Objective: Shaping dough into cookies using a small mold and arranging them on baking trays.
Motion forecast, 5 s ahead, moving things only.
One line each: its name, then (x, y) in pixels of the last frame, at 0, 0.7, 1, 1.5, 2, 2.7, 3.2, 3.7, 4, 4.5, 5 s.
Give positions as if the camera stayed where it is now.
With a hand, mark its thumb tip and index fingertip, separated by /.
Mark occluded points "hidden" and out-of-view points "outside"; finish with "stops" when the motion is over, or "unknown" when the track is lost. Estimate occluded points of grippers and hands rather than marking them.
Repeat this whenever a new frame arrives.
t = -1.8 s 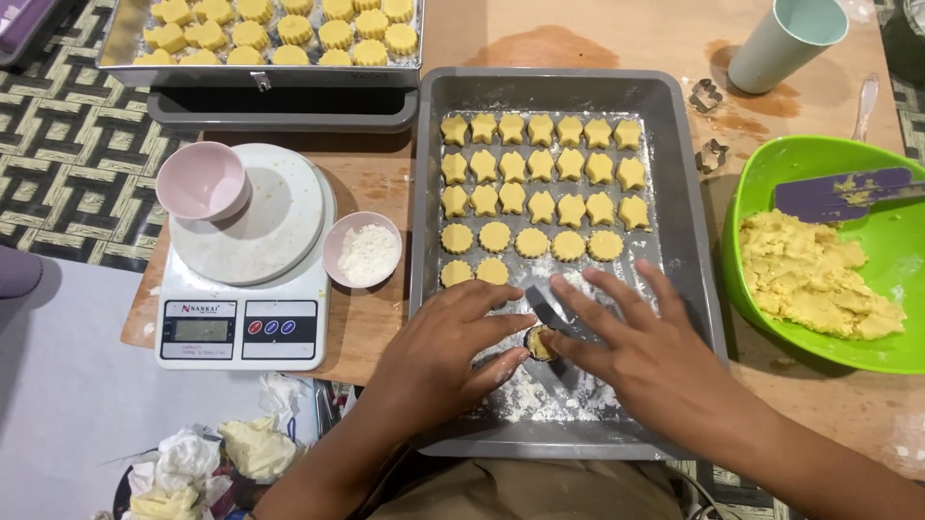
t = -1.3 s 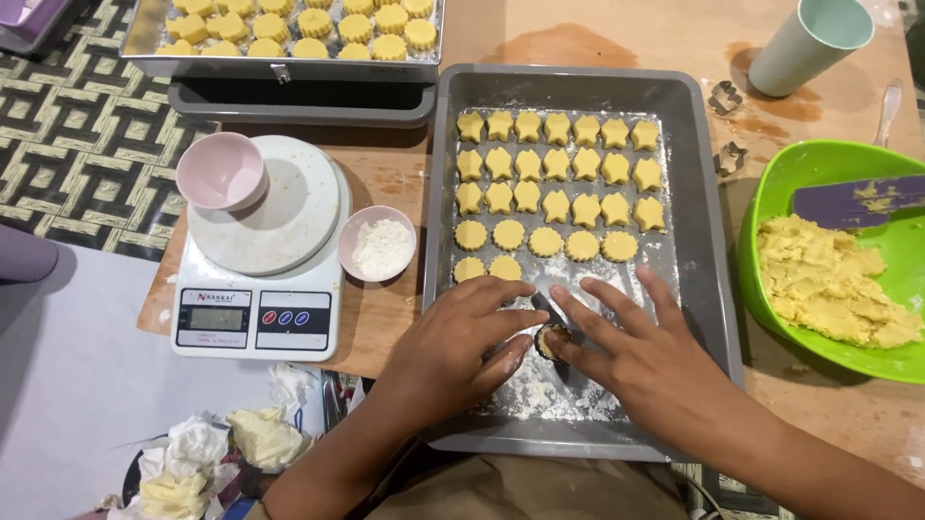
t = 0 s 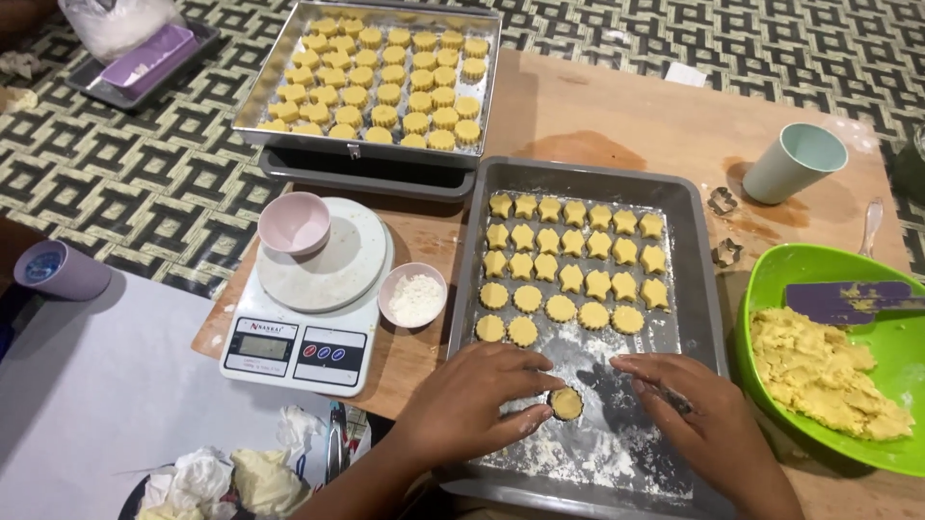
small piece of yellow dough: hidden hidden hidden hidden hidden hidden hidden (813, 370) (743, 361) (575, 400) (569, 403)
right hand: (643, 399)/(621, 364) (645, 388)/(630, 366) (645, 388)/(632, 369) (671, 392)/(656, 364) (796, 373)/(825, 360) (812, 380)/(831, 360) (821, 379)/(835, 378) (799, 376)/(805, 361) (781, 366)/(761, 324) (597, 410)/(570, 346) (592, 426)/(574, 397)

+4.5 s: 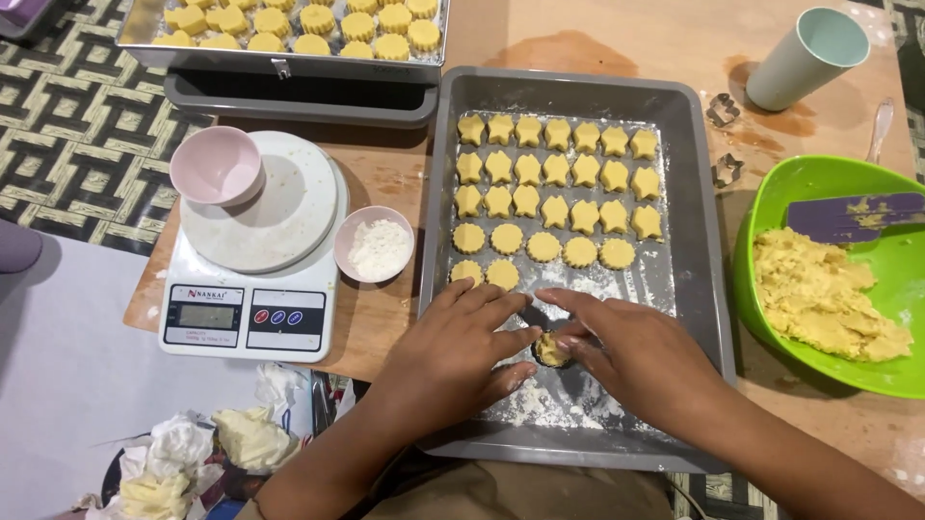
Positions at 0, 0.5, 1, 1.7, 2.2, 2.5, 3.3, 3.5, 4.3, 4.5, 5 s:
left hand: (526, 368)/(529, 329) (522, 369)/(526, 329) (527, 368)/(533, 325) (532, 376)/(533, 343) (533, 376)/(536, 341) (535, 382)/(539, 343) (531, 392)/(546, 348) (529, 397)/(536, 354) (529, 384)/(520, 355) (531, 378)/(517, 354) (531, 375)/(529, 350)
right hand: (575, 354)/(545, 289) (570, 370)/(551, 341) (570, 364)/(560, 343) (572, 353)/(556, 321) (565, 356)/(548, 334) stops

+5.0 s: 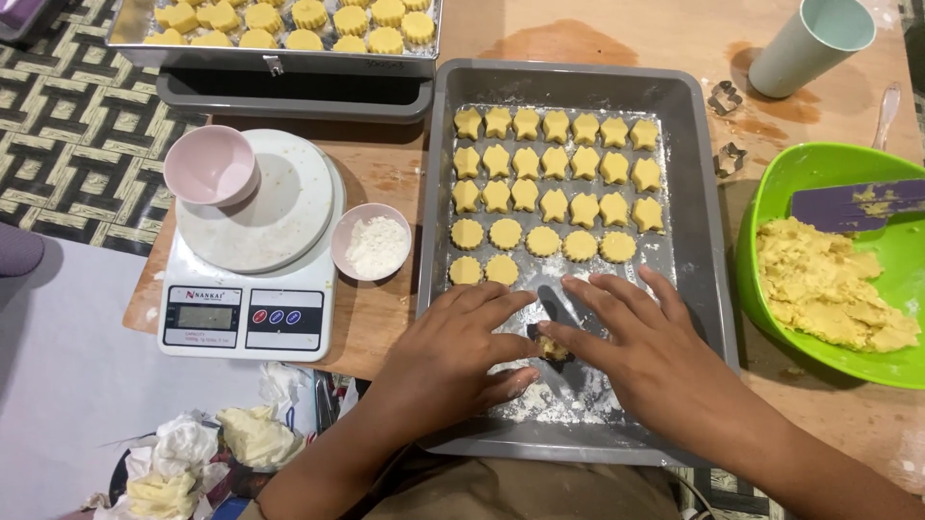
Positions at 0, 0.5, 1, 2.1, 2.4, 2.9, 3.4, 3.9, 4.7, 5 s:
left hand: (528, 372)/(525, 347) (526, 375)/(524, 349) (525, 374)/(526, 345) (524, 378)/(525, 351) (522, 378)/(529, 330) (523, 381)/(528, 331) (521, 378)/(529, 330) stops
right hand: (632, 368)/(551, 326) (622, 372)/(561, 330) (616, 381)/(552, 342) (659, 400)/(572, 360) (641, 407)/(575, 364) (639, 384)/(562, 353) (629, 374)/(564, 334) (639, 380)/(558, 338) (625, 384)/(555, 341) (626, 374)/(554, 338)

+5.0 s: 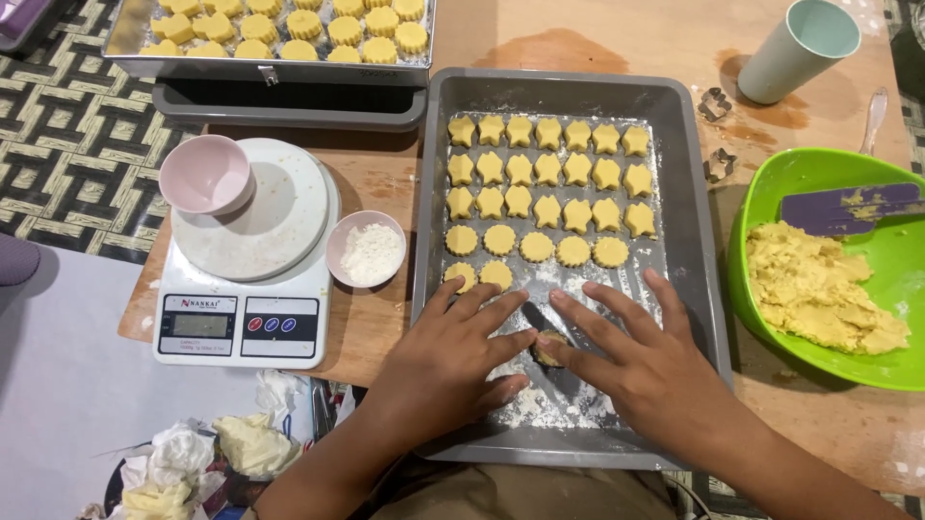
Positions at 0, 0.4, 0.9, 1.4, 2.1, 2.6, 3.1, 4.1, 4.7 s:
right hand: (618, 374)/(546, 339) (601, 380)/(549, 348) (625, 368)/(558, 334) (622, 372)/(546, 327) (607, 385)/(565, 312) (577, 429)/(541, 356) (580, 422)/(553, 330) (577, 433)/(541, 334) (578, 430)/(546, 333)

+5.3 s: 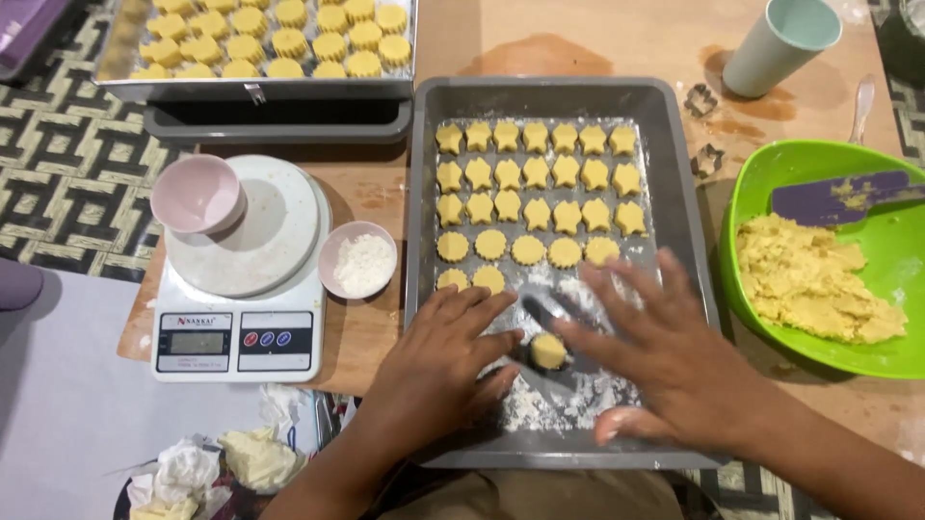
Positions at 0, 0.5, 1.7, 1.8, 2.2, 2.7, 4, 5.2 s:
left hand: (514, 371)/(516, 331) (513, 373)/(514, 337) (514, 370)/(519, 330) (514, 369)/(518, 330) (514, 368)/(517, 330) (514, 370)/(519, 331) (514, 373)/(518, 335) (489, 351)/(517, 292)
right hand: (593, 431)/(550, 331) (596, 419)/(552, 323) (614, 454)/(552, 342) (593, 441)/(541, 343) (602, 431)/(564, 318) (587, 422)/(560, 314) (580, 439)/(552, 325) (548, 380)/(525, 331)

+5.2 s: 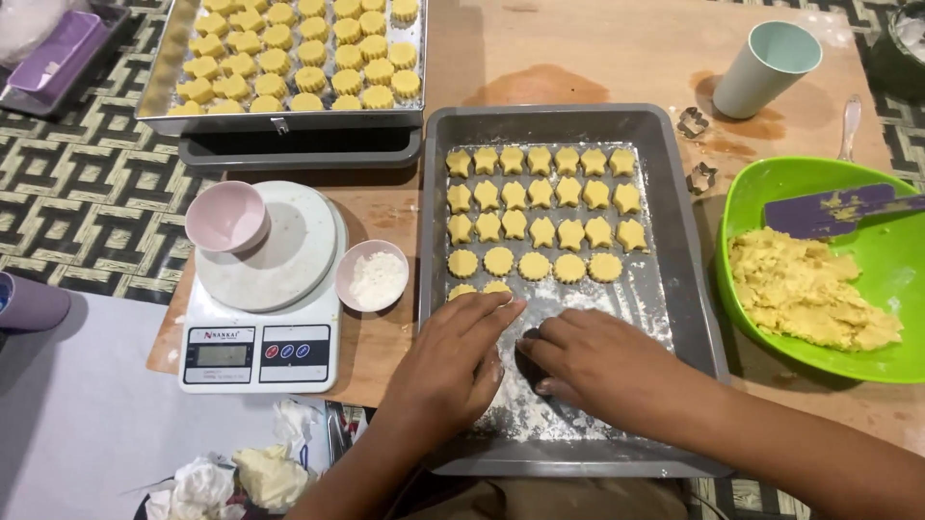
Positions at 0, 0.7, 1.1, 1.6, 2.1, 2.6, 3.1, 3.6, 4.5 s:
round fluted metal cookie mold: (538, 357) (563, 313) (554, 357) (577, 386) (562, 373) (546, 359) stops
left hand: (492, 361)/(517, 304) (496, 365)/(514, 300) (498, 365)/(514, 303) (501, 366)/(516, 304) (502, 362)/(513, 303) (501, 363)/(514, 306) (503, 367)/(517, 314) (503, 370)/(521, 317) (505, 373)/(523, 323)
right hand: (550, 389)/(527, 342) (584, 310)/(544, 289) (588, 392)/(544, 346) (589, 411)/(544, 365) (678, 404)/(685, 330) (574, 411)/(542, 333) (573, 432)/(544, 346) (584, 418)/(559, 330) (577, 427)/(555, 334)

